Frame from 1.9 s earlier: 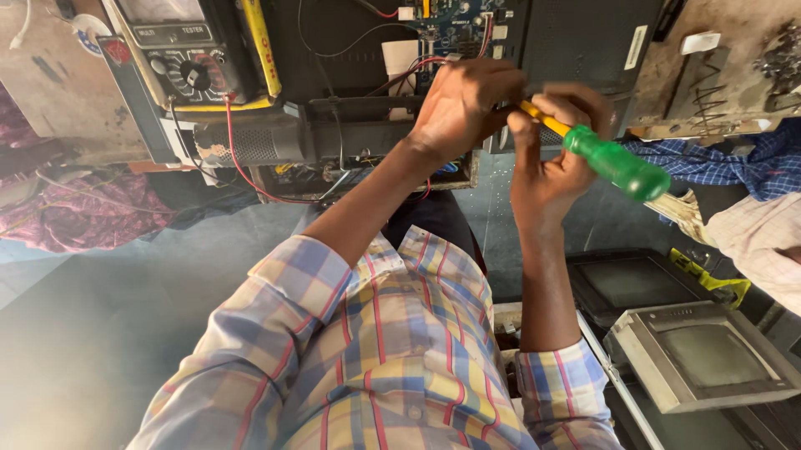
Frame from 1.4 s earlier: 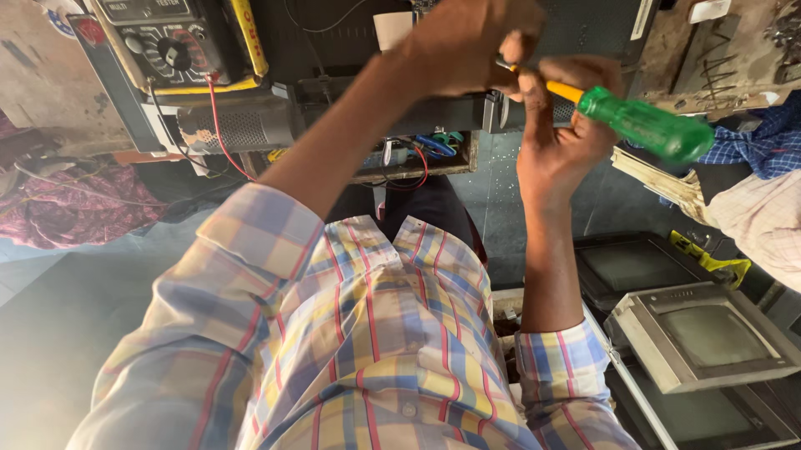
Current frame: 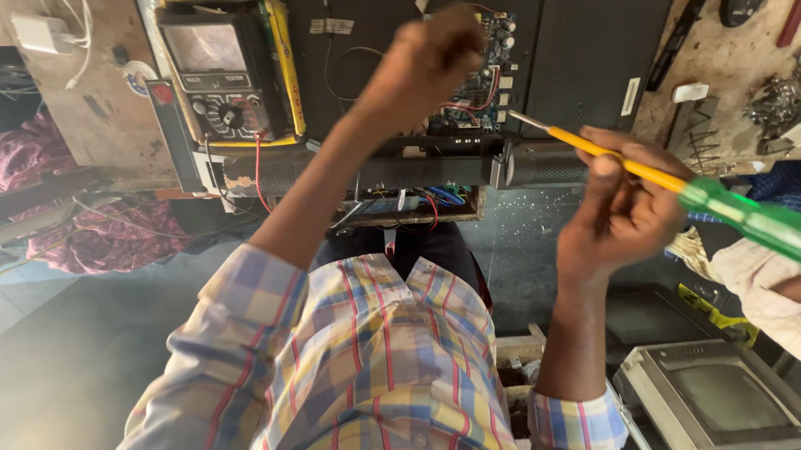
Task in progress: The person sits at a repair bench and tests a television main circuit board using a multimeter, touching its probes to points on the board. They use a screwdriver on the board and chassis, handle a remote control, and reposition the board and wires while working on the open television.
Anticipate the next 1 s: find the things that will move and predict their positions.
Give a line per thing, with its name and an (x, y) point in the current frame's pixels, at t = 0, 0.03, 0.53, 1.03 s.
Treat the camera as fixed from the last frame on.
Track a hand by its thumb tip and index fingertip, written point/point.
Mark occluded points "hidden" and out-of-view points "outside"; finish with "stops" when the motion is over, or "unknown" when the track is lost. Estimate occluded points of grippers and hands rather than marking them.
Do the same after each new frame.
green-handled screwdriver with yellow shaft: (682, 188) (674, 183) (643, 114) (622, 11)
left hand: (473, 64)/(472, 55) (459, 53)/(456, 43) (440, 81)/(441, 64) outside
right hand: (602, 156)/(623, 149) (599, 153)/(618, 146) (578, 94)/(585, 94) (554, 8)/(562, 6)

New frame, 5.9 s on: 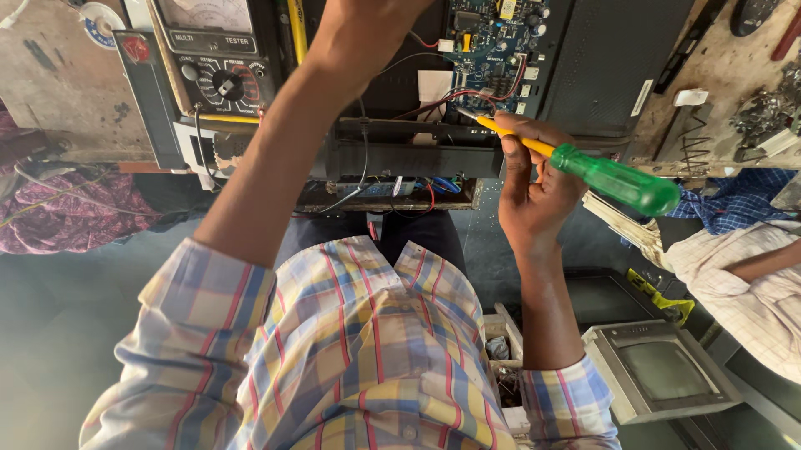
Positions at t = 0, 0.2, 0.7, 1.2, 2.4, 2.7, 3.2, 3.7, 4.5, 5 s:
green-handled screwdriver with yellow shaft: (556, 154) (562, 144) (536, 159) (529, 170) (600, 176) outside (665, 117) (671, 114) stops
coil-spring soldering iron stand: (685, 135) (685, 135) (685, 135) (685, 135) (685, 135) (685, 135) (685, 135) (685, 135) (699, 131) (707, 125)
left hand: outside (431, 35)/(449, 39) (487, 149)/(501, 104) (476, 135)/(472, 111) (437, 110)/(440, 107) (426, 108)/(446, 104) (615, 121)/(594, 115) (637, 111)/(646, 107) (629, 123)/(626, 122) (632, 117)/(656, 110)
right hand: (507, 137)/(514, 129) (509, 127)/(520, 121) (495, 134)/(509, 124) (480, 136)/(499, 124) (517, 149)/(524, 132) (723, 174)/(728, 178) (620, 131)/(635, 132) (619, 128)/(634, 139) (678, 162)/(712, 143) (673, 183)/(703, 174)

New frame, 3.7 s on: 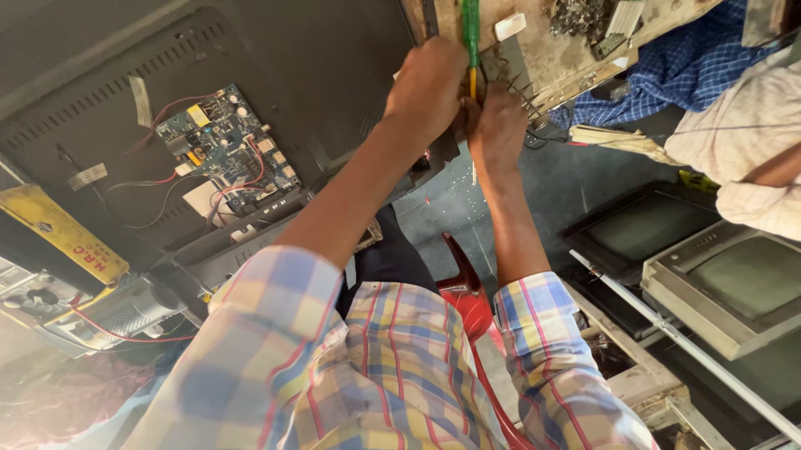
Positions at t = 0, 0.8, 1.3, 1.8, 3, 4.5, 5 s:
coil-spring soldering iron stand: (508, 67) (526, 61) (522, 53) stops
thin red wire lead with small plug: (170, 105) (170, 105) (170, 105) (170, 105) hidden hidden (230, 79)
left hand: (447, 84)/(453, 75) (463, 90)/(463, 89) (445, 92)/(460, 74) (123, 148)/(112, 132) (224, 93)/(221, 87) (215, 87)/(204, 62) unknown
right hand: (465, 96)/(486, 97) (536, 96)/(549, 63) (520, 130)/(535, 110) (441, 129)/(441, 121) (249, 81)/(249, 78) (254, 77)/(234, 78) (236, 71)/(216, 71)

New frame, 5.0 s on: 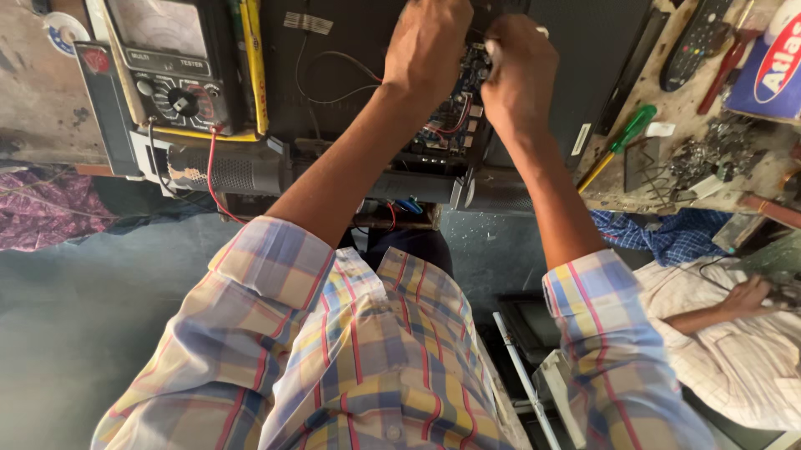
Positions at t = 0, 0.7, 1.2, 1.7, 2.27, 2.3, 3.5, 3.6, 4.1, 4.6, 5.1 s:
thin red wire lead with small plug: (476, 35) (423, 29) hidden hidden hidden hidden hidden hidden hidden hidden hidden
right hand: (493, 36)/(487, 26) (475, 67)/(475, 62) (431, 115)/(409, 107) (423, 106)/(402, 116) (403, 114)/(397, 115) (401, 114)/(397, 114) (427, 147)/(429, 128) (427, 148)/(429, 128) (427, 150)/(428, 129) (482, 120)/(477, 111) (468, 110)/(464, 105)

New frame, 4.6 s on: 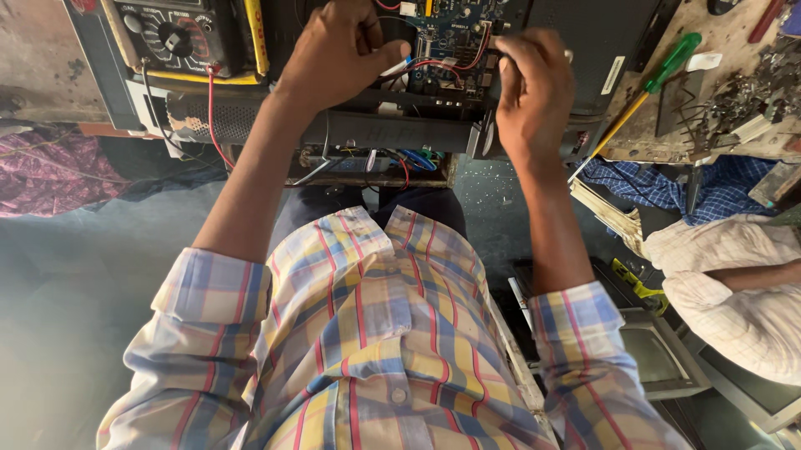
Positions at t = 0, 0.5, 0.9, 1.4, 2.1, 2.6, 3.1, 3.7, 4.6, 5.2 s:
blue TV main circuit board: (453, 31) (453, 31) (460, 23) (460, 21) (463, 21) (463, 19) (463, 23) (459, 13) stops
red and black wire bundle with white plug: (461, 67) (452, 67) (465, 63) (472, 60) (477, 60) (474, 69) (471, 102) (449, 102) (446, 98) (433, 100)
white flat ribbon cable: (397, 66) (397, 50) (382, 53) stops
left hand: (403, 52)/(369, 44) (411, 50)/(410, 29) (441, 73)/(450, 65) (443, 76)/(451, 74) (445, 77)/(450, 73) (442, 74)/(450, 69) (437, 91)/(441, 84) (431, 85)/(440, 78) (434, 89)/(439, 82) (426, 90)/(431, 85)
right hand: (501, 55)/(496, 44) (486, 45)/(482, 38) (495, 42)/(486, 26) (497, 44)/(485, 24) (488, 34)/(490, 18) (497, 43)/(497, 27) (449, 103)/(461, 76) (458, 84)/(461, 77) (460, 88)/(460, 87) (451, 105)/(454, 92)

